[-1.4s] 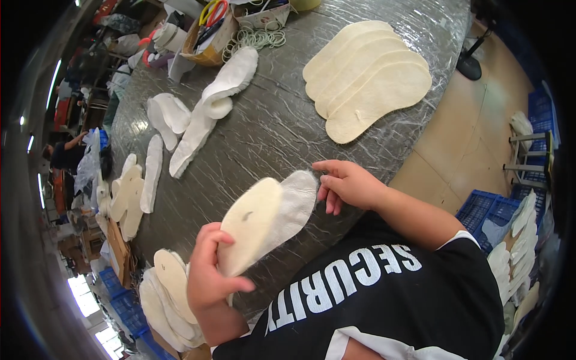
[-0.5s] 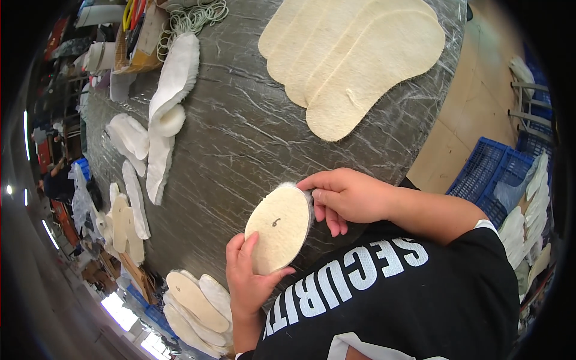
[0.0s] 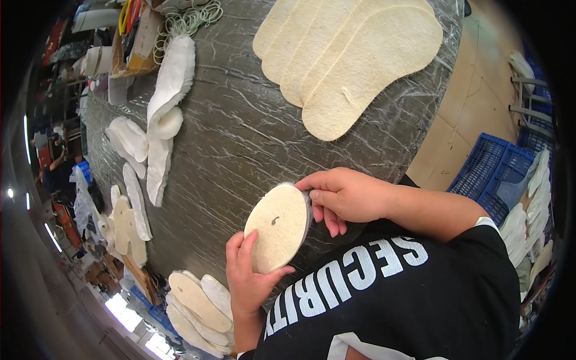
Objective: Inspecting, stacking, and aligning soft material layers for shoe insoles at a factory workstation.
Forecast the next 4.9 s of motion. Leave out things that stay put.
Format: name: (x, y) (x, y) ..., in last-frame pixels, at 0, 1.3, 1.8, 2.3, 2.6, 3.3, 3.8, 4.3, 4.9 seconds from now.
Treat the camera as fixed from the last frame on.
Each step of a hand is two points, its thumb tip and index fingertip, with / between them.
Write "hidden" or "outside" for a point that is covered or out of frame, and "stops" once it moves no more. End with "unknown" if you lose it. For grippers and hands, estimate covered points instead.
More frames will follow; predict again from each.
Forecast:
cream felt insole marked 6: (276, 228) (284, 233) (292, 238) (293, 236) (293, 236) (285, 233) stops
white fleece insole liner: (308, 209) (238, 267) (271, 235) (277, 226) (276, 226) (257, 231) (252, 248) (260, 243) (261, 247)
left hand: (294, 271)/(253, 232) (305, 262)/(264, 223) (272, 262)/(263, 260) (270, 250)/(265, 250) (270, 244)/(267, 249) (260, 257)/(249, 247) (242, 237)/(251, 231) (252, 238)/(260, 234) (248, 241)/(255, 235)
right hand: (312, 196)/(294, 194) (311, 243)/(255, 206) (335, 238)/(287, 204) (330, 245)/(298, 193) (327, 247)/(298, 193) (310, 240)/(261, 219) (252, 232)/(255, 226) stops

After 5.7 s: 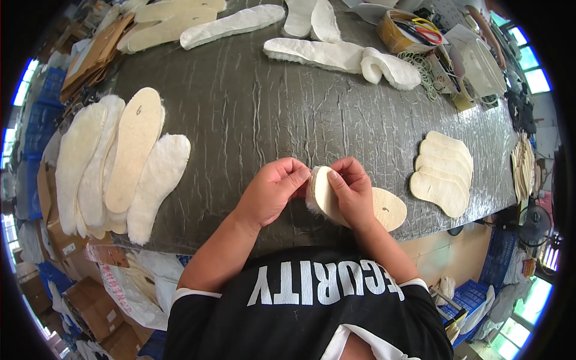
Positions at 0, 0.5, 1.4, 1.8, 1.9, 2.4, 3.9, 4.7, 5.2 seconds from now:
cream felt insole marked 6: (351, 202) (360, 210) (351, 212) (339, 209) (334, 210) (346, 183) (310, 204) (307, 219) (309, 209)
white fleece insole liner: (311, 193) (313, 209) (299, 226) (285, 218) (274, 215) (335, 190) (336, 234) (337, 238) (335, 234)
left hand: (305, 172)/(313, 177) (310, 204)/(310, 212) (288, 245)/(277, 239) (287, 238)/(286, 213) (284, 234)/(283, 211) (294, 196)/(287, 183) (289, 222)/(292, 224) (292, 239)/(301, 241) (282, 223)/(289, 216)
right hand: (328, 174)/(329, 173) (322, 209)/(330, 201) (304, 243)/(317, 214) (302, 240)/(311, 205) (308, 241)/(313, 200) (340, 168)/(310, 170) (308, 201)/(307, 204) (299, 202)/(301, 198) (320, 217)/(312, 214)

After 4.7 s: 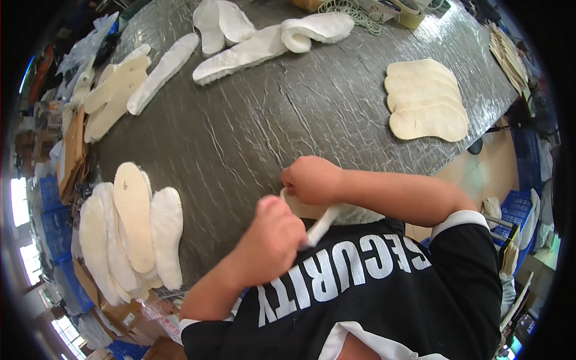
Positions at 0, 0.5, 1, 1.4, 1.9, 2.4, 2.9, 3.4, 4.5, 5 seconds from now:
cream felt insole marked 6: (306, 208) (295, 201) (299, 207) (294, 208) (301, 220) (307, 221) (313, 216) (333, 205) (327, 206) (316, 171)
white fleece insole liner: (337, 216) (330, 214) (310, 223) (306, 223) (307, 229) (309, 230) (312, 224) (303, 220) (306, 220) (286, 191)
left hand: (290, 235)/(296, 235) (276, 224)/(277, 217) (277, 220)/(277, 215) (281, 223)/(280, 212) (291, 241)/(278, 208) (280, 235)/(270, 230) (277, 230)/(271, 229) (288, 224)/(280, 221) (291, 228)/(283, 208) (247, 202)/(250, 194)
right hand: (291, 196)/(292, 192) (305, 206)/(304, 203) (325, 237)/(317, 212) (317, 227)/(321, 214) (335, 232)/(327, 219) (337, 232)/(336, 222) (341, 224)/(337, 213) (315, 224)/(317, 214) (324, 224)/(328, 218) (322, 230)/(307, 206)

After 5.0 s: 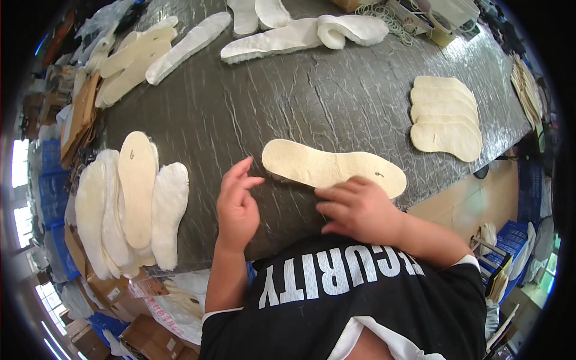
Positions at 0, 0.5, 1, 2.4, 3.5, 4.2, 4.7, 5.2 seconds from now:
cream felt insole marked 6: (333, 168) (339, 176) (350, 187) hidden hidden hidden hidden hidden
white fleece insole liner: (301, 184) (319, 159) (319, 192) (92, 216) stops
cream felt insole marked 6: (445, 139) (445, 139) (445, 139) (449, 140) (511, 138) (234, 139) (278, 69) (247, 53)
white fleece insole liner: (352, 30) (352, 30) (352, 30) (352, 30) (352, 30) (363, 34) (369, 65) (384, 69)
left hand: (258, 190)/(264, 182) (282, 176)/(274, 163) (304, 210)/(296, 194) (68, 231)/(65, 228) (389, 97)/(388, 109) (201, 133)/(247, 108) (265, 52)/(291, 48) (238, 38)/(245, 42)
right hand: (331, 229)/(320, 201) (330, 198)/(339, 144) (330, 203)/(333, 196) (402, 134)/(415, 114) (509, 169)/(500, 164) (331, 45)/(330, 44) (357, 96)/(354, 90) (394, 95)/(399, 86)

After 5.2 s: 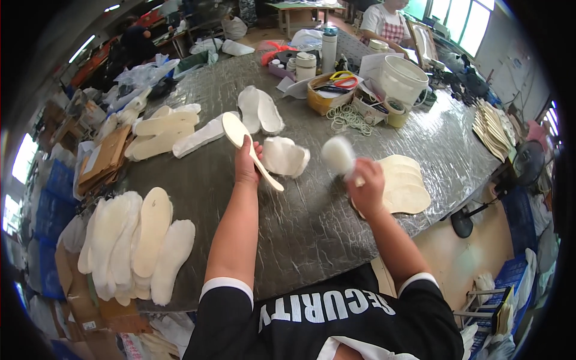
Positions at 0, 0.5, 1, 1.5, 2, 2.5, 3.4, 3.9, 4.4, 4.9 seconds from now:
cream felt insole marked 6: (249, 148) (221, 218) (207, 259) (208, 256) (208, 265) (253, 269) (280, 273) (281, 272) stops
white fleece insole liner: (340, 157) (293, 248) (284, 258) (287, 257) (278, 263) (291, 257) (307, 274) stops
left hand: (244, 136)/(248, 139) (198, 216)/(237, 200) (194, 264)/(214, 253) (199, 284)/(215, 258) (201, 291)/(208, 260) (255, 309)/(232, 270) (276, 307)/(267, 275) (280, 306)/(266, 274) (280, 305)/(266, 274) (283, 302)/(269, 271)
right hand: (348, 175)/(350, 168) (272, 287)/(264, 277) (266, 295)/(252, 287) (265, 297)/(257, 289) (266, 287)/(256, 279) (313, 224)/(306, 214) (320, 256)/(312, 253) stops

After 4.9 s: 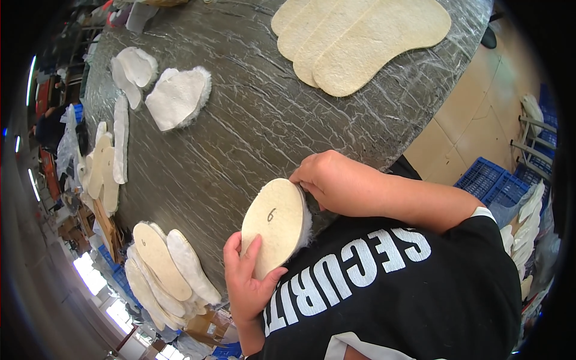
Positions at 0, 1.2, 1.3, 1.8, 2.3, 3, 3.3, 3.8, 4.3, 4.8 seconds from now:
cream felt insole marked 6: (273, 227) (274, 219) (274, 218) (224, 243) (259, 227) (267, 231) (269, 232) (268, 232) (271, 229) (274, 210)
white fleece insole liner: (305, 219) (302, 229) (302, 229) (273, 222) (298, 198) (308, 212) (310, 215) (309, 217) (311, 216) (313, 208)
left hand: (289, 271)/(257, 240) (293, 261)/(261, 232) (292, 260)/(261, 231) (213, 260)/(229, 231) (279, 274)/(242, 240) (285, 277)/(251, 244) (285, 281)/(253, 245) (285, 279)/(253, 244) (287, 274)/(256, 240) (290, 258)/(258, 223)
right hand: (308, 187)/(297, 189) (322, 231)/(313, 225) (324, 229)/(313, 224) (321, 219)/(307, 211) (326, 215)/(323, 210) (305, 181)/(305, 184) (296, 186)/(293, 190) (294, 185)/(291, 189) (295, 183)/(292, 187) (306, 164)/(292, 161)

